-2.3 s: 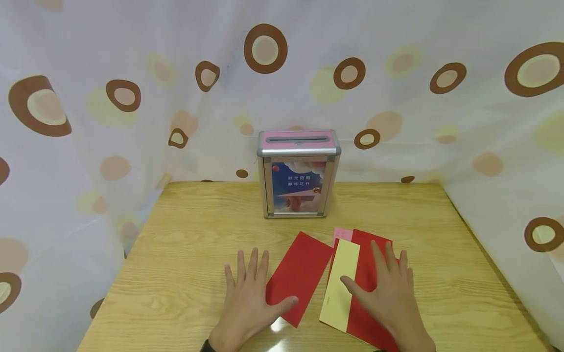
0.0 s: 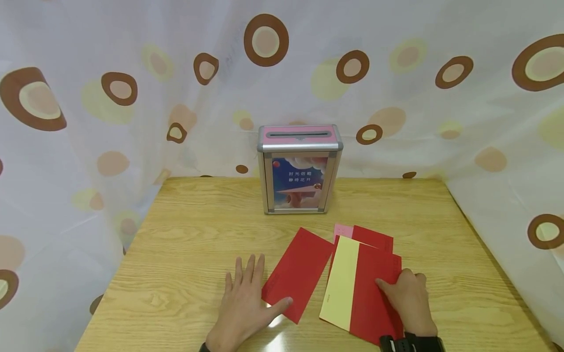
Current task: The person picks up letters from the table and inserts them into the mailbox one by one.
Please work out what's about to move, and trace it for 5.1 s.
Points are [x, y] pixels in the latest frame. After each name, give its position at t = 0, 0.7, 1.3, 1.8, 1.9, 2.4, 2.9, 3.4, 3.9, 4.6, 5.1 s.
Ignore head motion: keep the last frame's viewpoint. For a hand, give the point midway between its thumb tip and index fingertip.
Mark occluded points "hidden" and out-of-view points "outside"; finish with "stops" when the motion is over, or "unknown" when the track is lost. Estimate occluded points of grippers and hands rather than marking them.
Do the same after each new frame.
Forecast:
red envelope: [377, 294] [375, 296] [373, 295] [367, 295] [366, 293] [361, 276] [340, 253] [318, 229] [313, 193] [327, 144] [329, 121]
right hand: [391, 278] [393, 277] [394, 259] [394, 261] [396, 258] [384, 233] [363, 218] [340, 211] [336, 180] [351, 134] [350, 113]

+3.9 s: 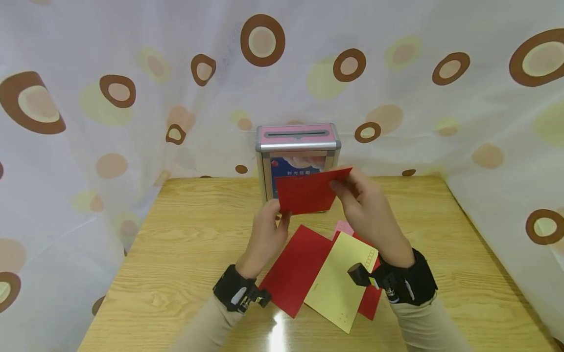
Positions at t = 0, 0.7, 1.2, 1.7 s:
red envelope: [309, 192] [320, 143] [318, 120] [309, 121]
left hand: [298, 207] [301, 153] [302, 127] [295, 122]
right hand: [333, 179] [347, 132] [345, 112] [336, 115]

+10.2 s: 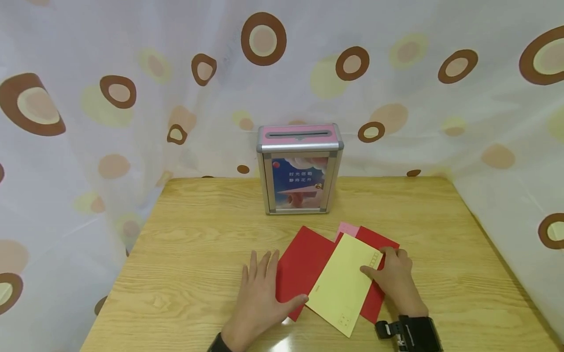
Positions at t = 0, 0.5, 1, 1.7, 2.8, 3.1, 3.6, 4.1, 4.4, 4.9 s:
yellow envelope: [345, 284] [345, 282] [346, 276] [331, 278] [325, 263] [318, 248] [307, 200] [297, 150] [297, 128] [299, 112]
left hand: [298, 268] [305, 274] [314, 278] [315, 282] [310, 276] [302, 262] [295, 212] [289, 169] [288, 146] [287, 126]
right hand: [374, 257] [376, 256] [380, 244] [361, 249] [354, 245] [345, 237] [338, 197] [347, 134] [351, 115] [350, 102]

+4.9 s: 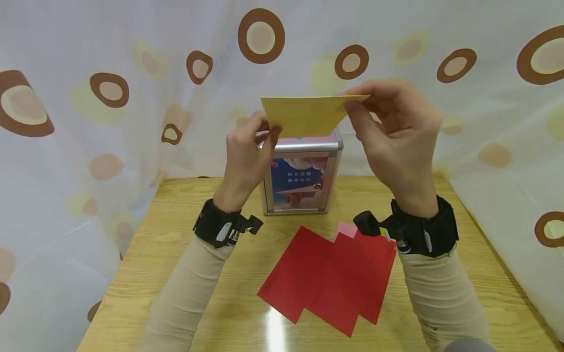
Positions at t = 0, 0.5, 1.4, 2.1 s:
right hand: [355, 103] [344, 108] [344, 111] unknown

